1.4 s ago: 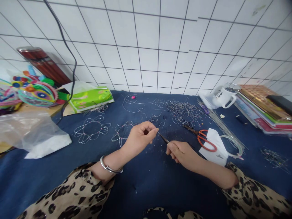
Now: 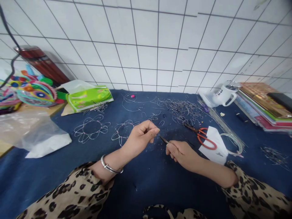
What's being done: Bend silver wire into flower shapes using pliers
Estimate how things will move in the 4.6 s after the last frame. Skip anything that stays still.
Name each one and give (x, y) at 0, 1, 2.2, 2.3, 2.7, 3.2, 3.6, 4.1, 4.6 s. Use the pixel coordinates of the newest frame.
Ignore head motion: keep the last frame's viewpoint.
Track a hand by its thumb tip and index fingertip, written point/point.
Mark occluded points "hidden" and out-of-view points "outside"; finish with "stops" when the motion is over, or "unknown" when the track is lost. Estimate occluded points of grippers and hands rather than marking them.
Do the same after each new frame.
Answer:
yellow-handled needle-nose pliers: (167, 142) (166, 145) (156, 133) (156, 133) (157, 133) (158, 133) (159, 134) (158, 139) (163, 157)
short silver wire piece: (159, 133) (157, 137) (146, 123) (147, 123) (148, 124) (149, 125) (149, 126) (148, 132) (151, 134)
left hand: (158, 130)/(156, 134) (159, 131)/(156, 136) (145, 121)/(144, 125) (145, 121)/(145, 125) (147, 123)/(146, 125) (148, 124)/(147, 126) (146, 125)/(149, 127) (148, 128)/(149, 131) (151, 131)/(152, 134)
right hand: (167, 145)/(168, 155) (167, 147)/(171, 157) (157, 136)/(157, 145) (157, 136)/(158, 146) (158, 136)/(159, 145) (159, 136)/(160, 145) (158, 137)/(161, 145) (158, 141)/(164, 147) (165, 159)/(173, 158)

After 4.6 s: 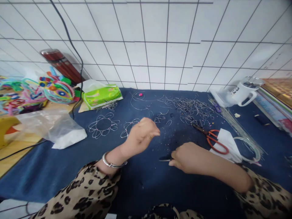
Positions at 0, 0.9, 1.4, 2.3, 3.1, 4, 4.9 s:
yellow-handled needle-nose pliers: (170, 158) (169, 134) (169, 135) (174, 128) (172, 133) (171, 137) (171, 130)
short silver wire piece: (158, 135) (156, 126) (157, 128) (161, 131) (164, 136) (164, 137) (151, 124)
left hand: (158, 133)/(159, 136) (154, 124)/(155, 126) (155, 127)/(157, 128) (159, 130)/(159, 135) (163, 132)/(162, 135) (163, 135)/(162, 139) (150, 121)/(149, 126)
right hand: (171, 161)/(180, 160) (167, 139)/(173, 141) (167, 138)/(173, 142) (167, 135)/(170, 137) (166, 141)/(166, 142) (165, 140)/(165, 142) (169, 135)/(172, 132)

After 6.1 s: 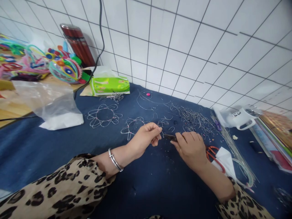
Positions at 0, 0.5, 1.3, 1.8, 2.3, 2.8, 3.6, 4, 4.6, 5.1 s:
yellow-handled needle-nose pliers: (174, 138) (174, 138) (170, 143) (170, 142) (171, 143) (171, 143) (171, 143) (171, 143) (171, 144) (168, 145)
left hand: (162, 128)/(160, 134) (164, 130)/(159, 137) (161, 125)/(159, 131) (163, 127)/(161, 133) (164, 130)/(163, 133) (165, 130)/(166, 134) (164, 131)/(166, 133) (164, 131)/(165, 133) (165, 131)/(165, 134) (164, 131)/(164, 136)
right hand: (174, 143)/(177, 135) (174, 142)/(177, 134) (171, 144)/(168, 155) (170, 145)/(169, 155) (171, 144)/(170, 156) (171, 145)/(170, 156) (172, 145)/(169, 156) (171, 145)/(169, 157) (171, 146)/(170, 157) (169, 149)/(171, 160)

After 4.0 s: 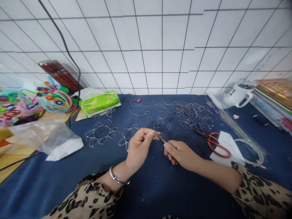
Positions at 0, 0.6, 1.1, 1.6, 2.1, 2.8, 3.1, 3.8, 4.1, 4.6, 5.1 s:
yellow-handled needle-nose pliers: (164, 142) (165, 143) (163, 145) (164, 148) (166, 148) (166, 143) (166, 139) (165, 143) (166, 142) (166, 140) (165, 140)
short silver wire piece: (156, 133) (157, 134) (155, 137) (154, 140) (156, 143) (146, 130) (153, 135) (155, 140) (156, 139) (153, 134) (155, 138)
left hand: (154, 132)/(156, 134) (154, 133)/(156, 135) (153, 133)/(155, 137) (154, 134)/(155, 139) (156, 136)/(157, 142) (147, 125)/(147, 130) (152, 129)/(152, 134) (157, 134)/(155, 139) (155, 133)/(156, 138) (151, 128)/(151, 134) (154, 131)/(154, 138)
right hand: (164, 144)/(167, 156) (164, 145)/(167, 156) (164, 149)/(169, 158) (163, 152)/(172, 158) (166, 152)/(175, 156) (166, 147)/(172, 147) (167, 145)/(174, 142) (169, 145)/(171, 141) (167, 147)/(174, 145) (166, 144)/(173, 140) (167, 144)/(171, 138)

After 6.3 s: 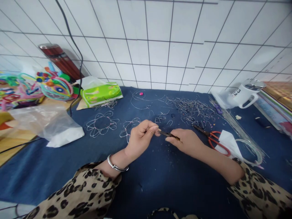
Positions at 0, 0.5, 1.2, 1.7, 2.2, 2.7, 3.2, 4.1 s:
short silver wire piece: (159, 130) (161, 132) (160, 133) (160, 133) (160, 133) (161, 135) (161, 136) (158, 129)
left hand: (157, 127)/(158, 129) (158, 129)/(161, 131) (159, 128)/(160, 133) (160, 129)/(160, 134) (160, 129)/(159, 133) (161, 131)/(160, 136) (161, 131)/(160, 136) (158, 124)/(157, 127)

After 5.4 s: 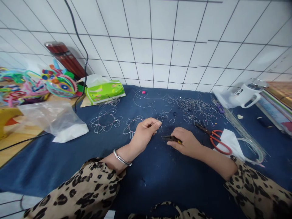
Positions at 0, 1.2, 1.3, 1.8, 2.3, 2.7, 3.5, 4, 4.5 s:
yellow-handled needle-nose pliers: (172, 138) (176, 129) (178, 127) (179, 128) (172, 130) (172, 131) (171, 132) (171, 131) (173, 130)
short silver wire piece: (161, 127) (168, 132) (170, 130) (166, 127) (162, 124) (163, 125) (162, 127) (162, 124) (162, 123)
left hand: (161, 123)/(160, 126) (169, 129)/(167, 131) (168, 129)/(168, 130) (164, 126)/(163, 129) (160, 122)/(159, 125) (162, 124)/(160, 126) (162, 125)/(159, 127) (160, 122)/(158, 126) (160, 122)/(160, 126)
right hand: (168, 142)/(173, 140) (170, 135)/(172, 137) (171, 133)/(172, 135) (173, 131)/(174, 133) (172, 134)/(176, 132) stops

